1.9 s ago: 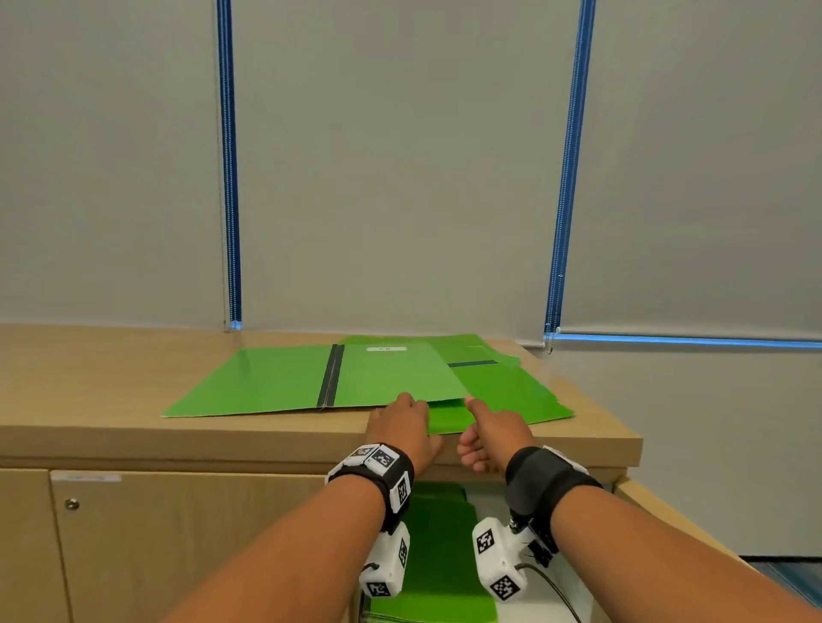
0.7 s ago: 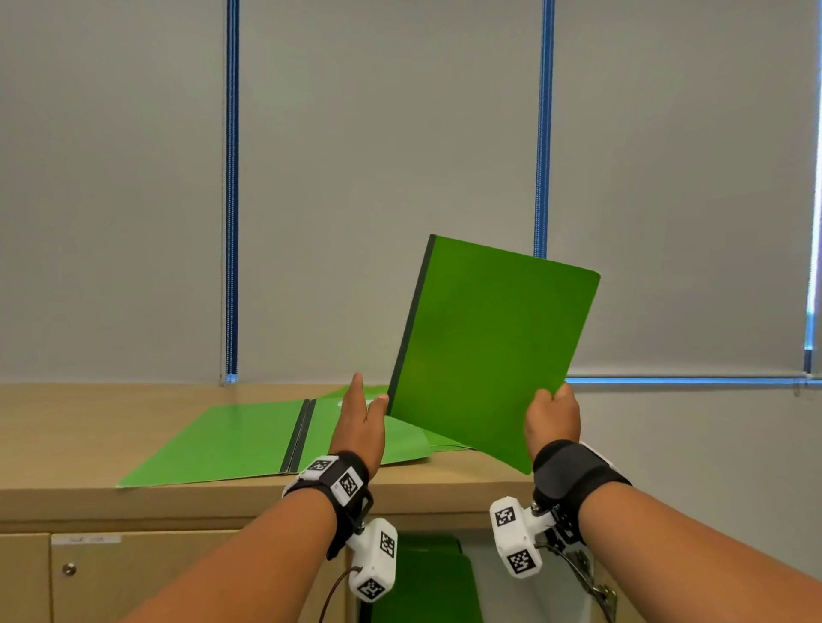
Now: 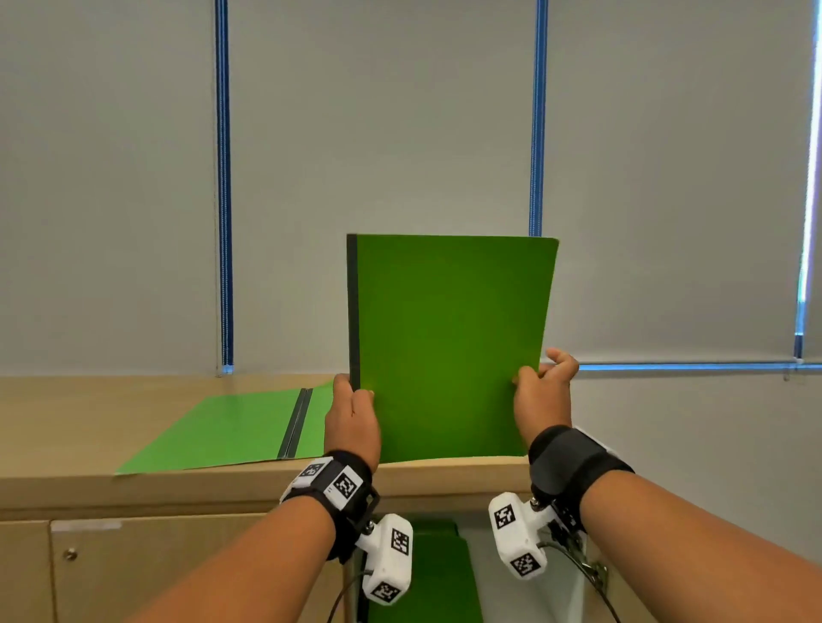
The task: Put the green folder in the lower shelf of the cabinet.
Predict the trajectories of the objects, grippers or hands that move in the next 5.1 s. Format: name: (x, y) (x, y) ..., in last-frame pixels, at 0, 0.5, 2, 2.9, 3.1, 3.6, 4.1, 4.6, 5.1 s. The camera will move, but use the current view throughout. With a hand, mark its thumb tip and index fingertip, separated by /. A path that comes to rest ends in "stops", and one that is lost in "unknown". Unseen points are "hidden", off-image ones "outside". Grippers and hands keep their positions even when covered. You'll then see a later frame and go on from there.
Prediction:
green folder with black spine: (450, 347) (426, 612) outside outside stops
light green folder labelled H.R: (294, 424) (294, 424) (294, 424) (294, 424) (294, 424) (294, 424) (294, 424) (354, 439) (363, 387)
left hand: (363, 386)/(365, 375) (347, 604)/(347, 609) outside outside outside (413, 547)/(414, 502) (357, 476)/(351, 443) (389, 501)/(388, 453) (355, 386)/(302, 366)
right hand: (528, 375)/(538, 356) (502, 591)/(495, 590) outside outside outside (417, 546)/(407, 520) (437, 448)/(441, 442) (461, 437)/(453, 423) (501, 426)/(487, 402)

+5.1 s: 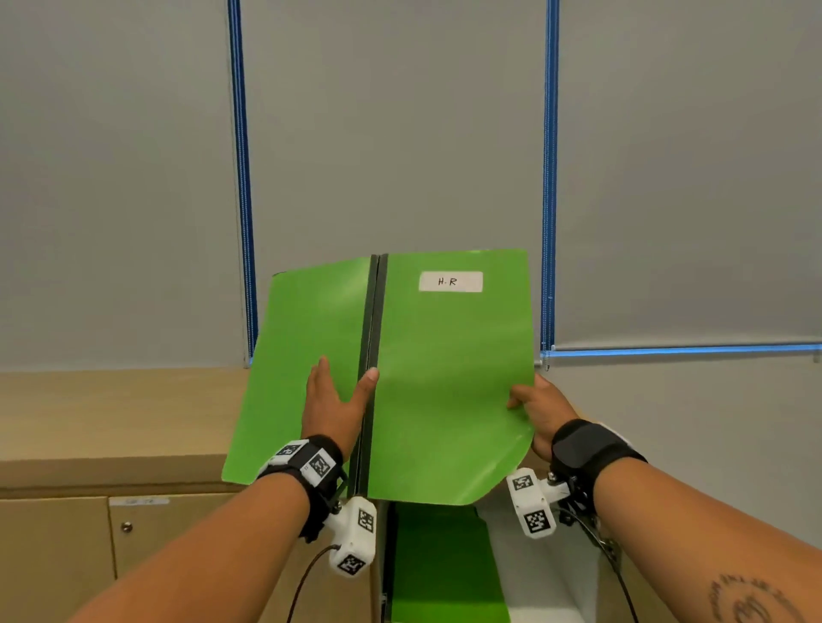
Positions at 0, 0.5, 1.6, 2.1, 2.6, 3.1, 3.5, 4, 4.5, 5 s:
light green folder labelled H.R: (381, 375) (443, 345) outside outside outside outside outside outside outside outside
left hand: (374, 373)/(324, 356) (362, 341)/(363, 365) outside outside outside outside outside outside outside (450, 562)/(436, 528)
right hand: (513, 409)/(498, 387) (494, 376)/(505, 354) outside outside outside outside outside outside outside (451, 554)/(452, 533)

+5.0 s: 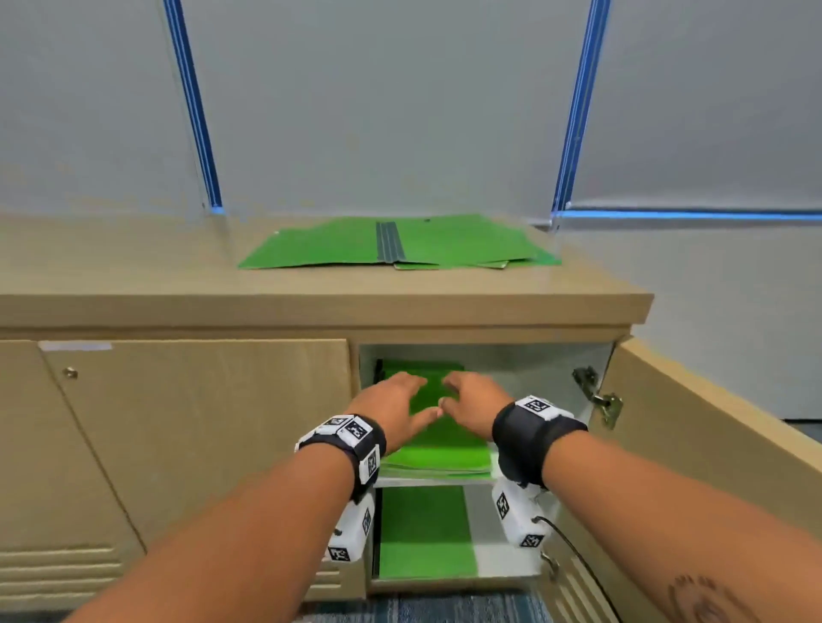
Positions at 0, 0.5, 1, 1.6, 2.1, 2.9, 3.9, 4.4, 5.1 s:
green folder with grey spine: (389, 243) (389, 243) (389, 243) (420, 245) (450, 190) (501, 276) (444, 569) (441, 550) (424, 526)
left hand: (440, 411)/(425, 379) (430, 274)/(396, 249) (443, 277)/(381, 260) (352, 247)/(365, 185) (360, 150)/(372, 59) (364, 319)/(370, 278) (383, 586)/(382, 575) (392, 553)/(381, 546) (401, 585)/(385, 565)
right hand: (441, 404)/(442, 384) (455, 281)/(450, 269) (471, 268)/(462, 272) (499, 257)/(530, 276) (492, 219)/(500, 253) (540, 303)/(590, 289) (494, 586)/(508, 564) (488, 581)/(489, 557) (466, 528)/(469, 518)

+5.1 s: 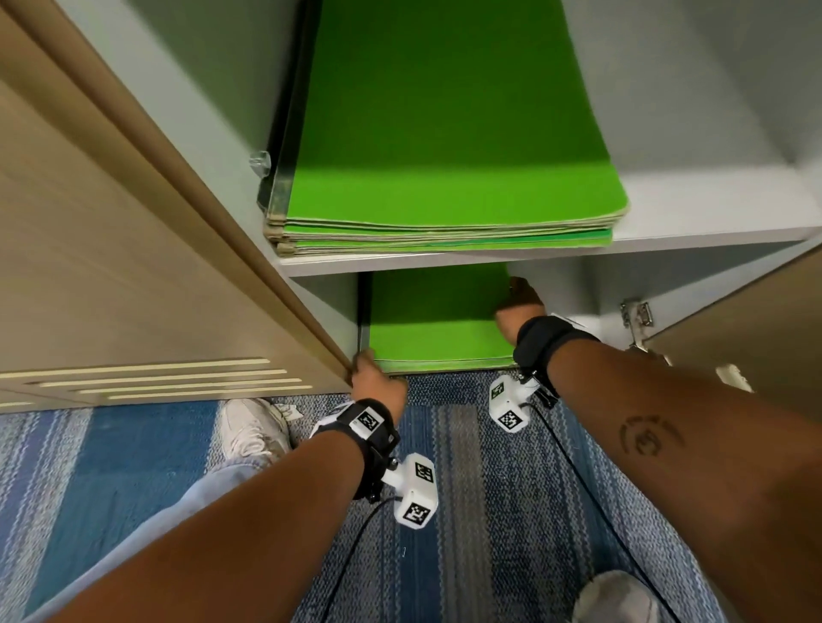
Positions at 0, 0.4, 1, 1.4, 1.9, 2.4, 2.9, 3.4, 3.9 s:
green folder with grey spine: (434, 316) (430, 317) (434, 340) (434, 340) (434, 340) hidden hidden hidden hidden
left hand: (401, 386)/(378, 358) (411, 387)/(382, 361) (404, 353)/(371, 319) (407, 220)/(335, 157) unknown
right hand: (501, 306)/(505, 290) (484, 324)/(500, 297) (471, 294)/(499, 281) (479, 175)/(486, 152) unknown

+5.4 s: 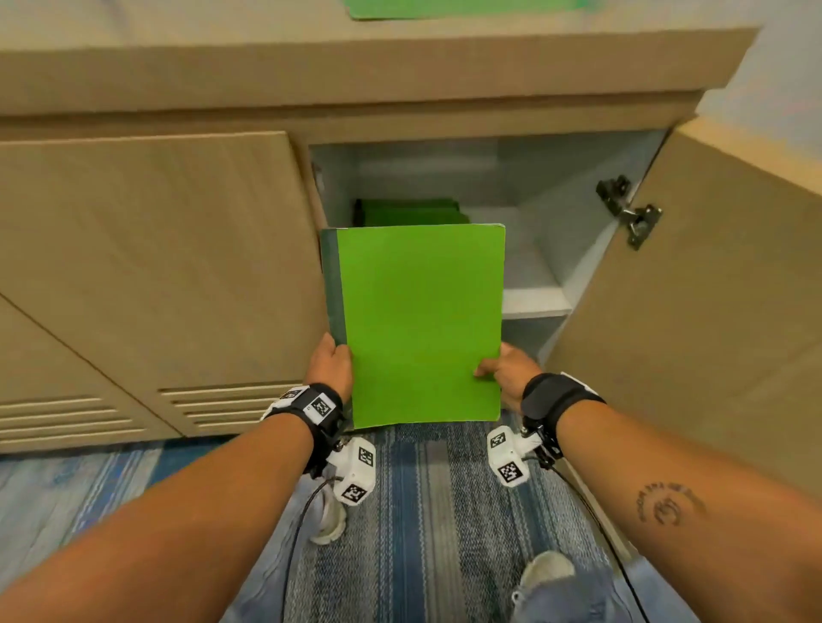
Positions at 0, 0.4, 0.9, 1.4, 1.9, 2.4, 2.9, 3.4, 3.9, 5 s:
green folder with blue-grey spine: (416, 324) (426, 380) (430, 364) (416, 367) (409, 362) (416, 354) stops
left hand: (342, 349)/(349, 347) (362, 402)/(364, 406) (386, 386)/(373, 399) (390, 391)/(373, 415) (401, 393)/(381, 404) (402, 378)/(380, 377) (412, 267)/(386, 264) outside/(364, 2) outside outside
right hand: (479, 378)/(472, 355) (471, 426)/(472, 418) (468, 382)/(477, 370) (451, 366)/(463, 348) (445, 379)/(463, 349) (446, 363)/(463, 351) (423, 285)/(425, 283) outside outside outside

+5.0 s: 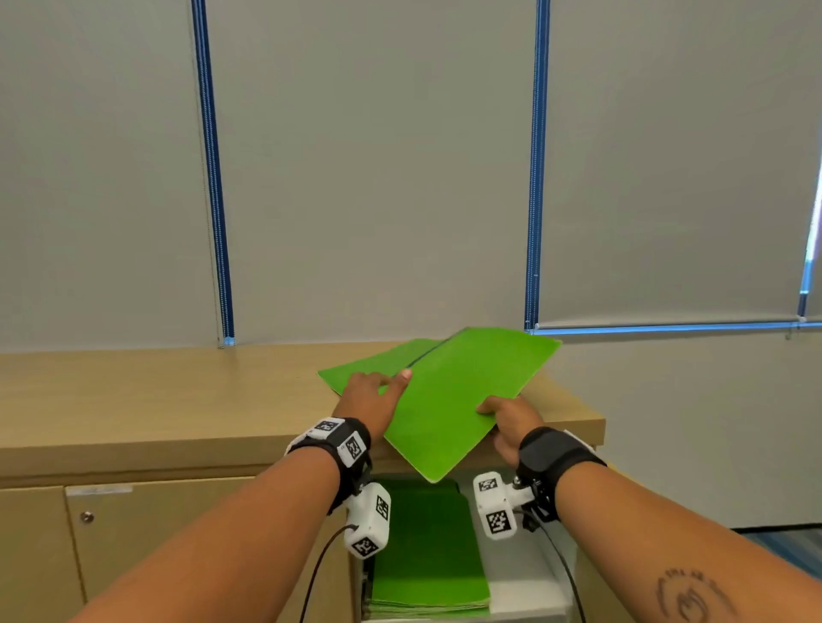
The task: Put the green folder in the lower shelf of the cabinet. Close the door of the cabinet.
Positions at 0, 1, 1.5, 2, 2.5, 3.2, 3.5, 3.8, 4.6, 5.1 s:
green folder with thin grey spine: (437, 385) (437, 360) (421, 392) (432, 561) outside outside outside outside outside outside
left hand: (413, 371)/(392, 393) (347, 402)/(346, 396) (330, 435)/(334, 442) (348, 587)/(354, 583) outside outside outside outside outside outside/(415, 583)
right hand: (479, 416)/(474, 398) (503, 402)/(494, 391) (502, 440)/(489, 421) (502, 598)/(499, 593) outside outside outside outside outside (474, 614)/(484, 586)

